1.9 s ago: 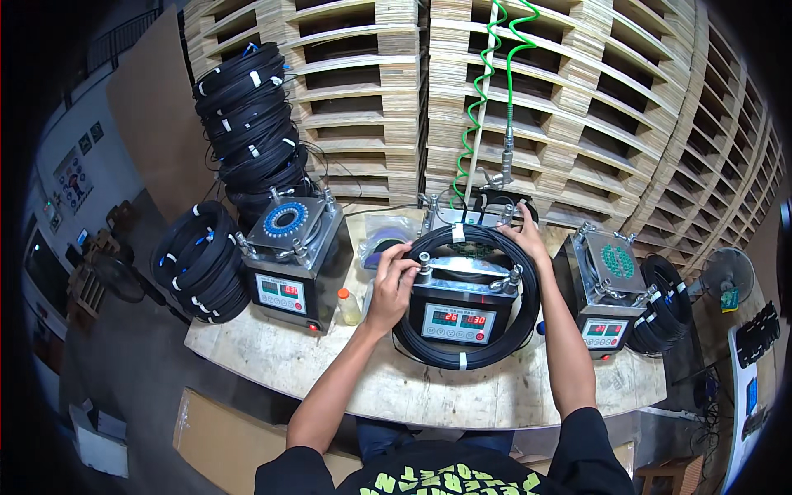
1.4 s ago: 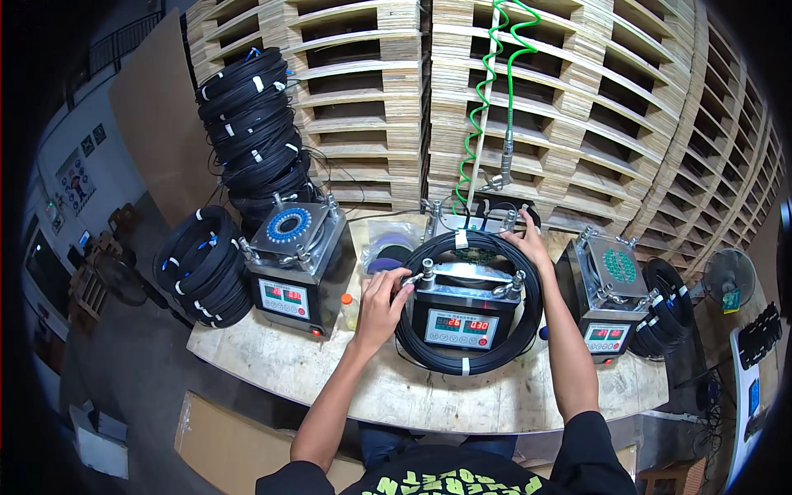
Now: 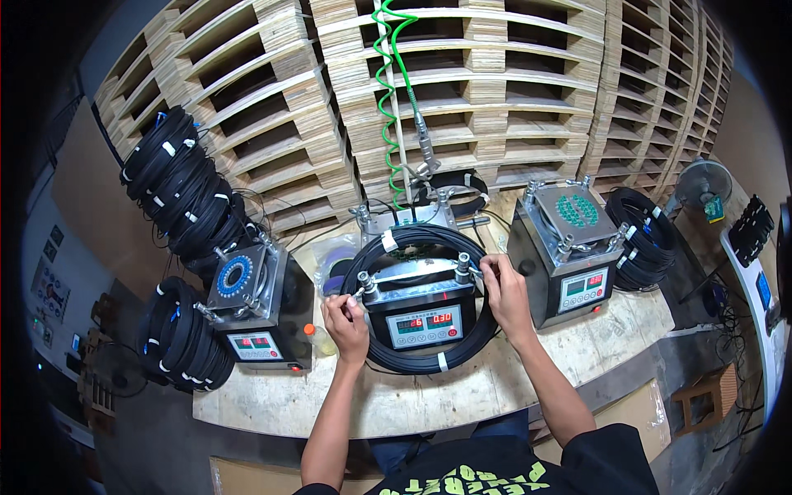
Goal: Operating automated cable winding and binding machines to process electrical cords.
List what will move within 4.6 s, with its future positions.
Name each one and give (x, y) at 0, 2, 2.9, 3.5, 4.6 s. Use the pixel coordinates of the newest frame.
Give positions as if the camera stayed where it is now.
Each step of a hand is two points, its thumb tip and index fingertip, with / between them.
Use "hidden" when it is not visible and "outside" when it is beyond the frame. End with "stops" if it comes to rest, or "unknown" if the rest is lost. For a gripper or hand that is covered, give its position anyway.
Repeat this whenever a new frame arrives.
left hand: (352, 300)/(348, 301) (353, 293)/(346, 277) (339, 291)/(346, 272) (341, 280)/(353, 267) (359, 299)/(345, 299)
right hand: (483, 269)/(486, 264) (452, 330)/(451, 315) (487, 232)/(473, 251) (490, 237)/(483, 263) (479, 276)/(489, 266)

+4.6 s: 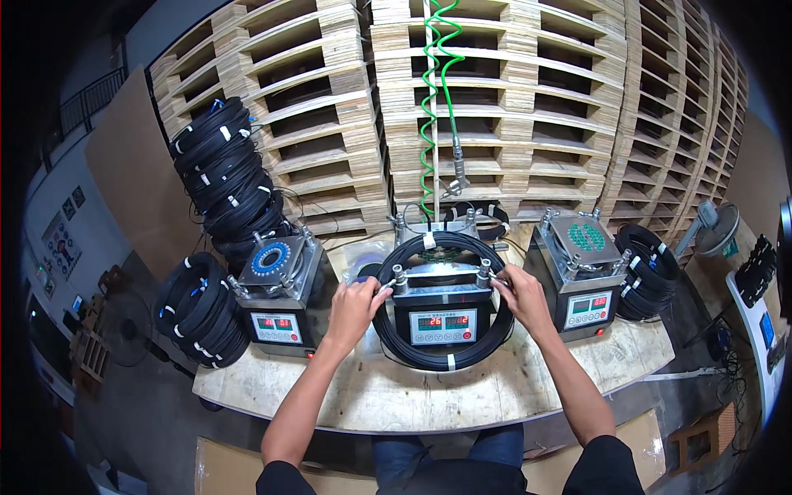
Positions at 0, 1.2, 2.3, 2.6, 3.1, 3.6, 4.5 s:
left hand: (387, 292)/(375, 291) (385, 219)/(394, 225) (408, 217)/(395, 217) (408, 219)/(391, 218) (405, 224)/(392, 216) (409, 219)/(395, 216) (410, 220)/(389, 222)
right hand: (496, 283)/(504, 276) (479, 212)/(479, 221) (474, 216)/(482, 214) (471, 218)/(478, 211) (474, 224)/(475, 221) (477, 215)/(482, 219) (473, 215)/(480, 217)

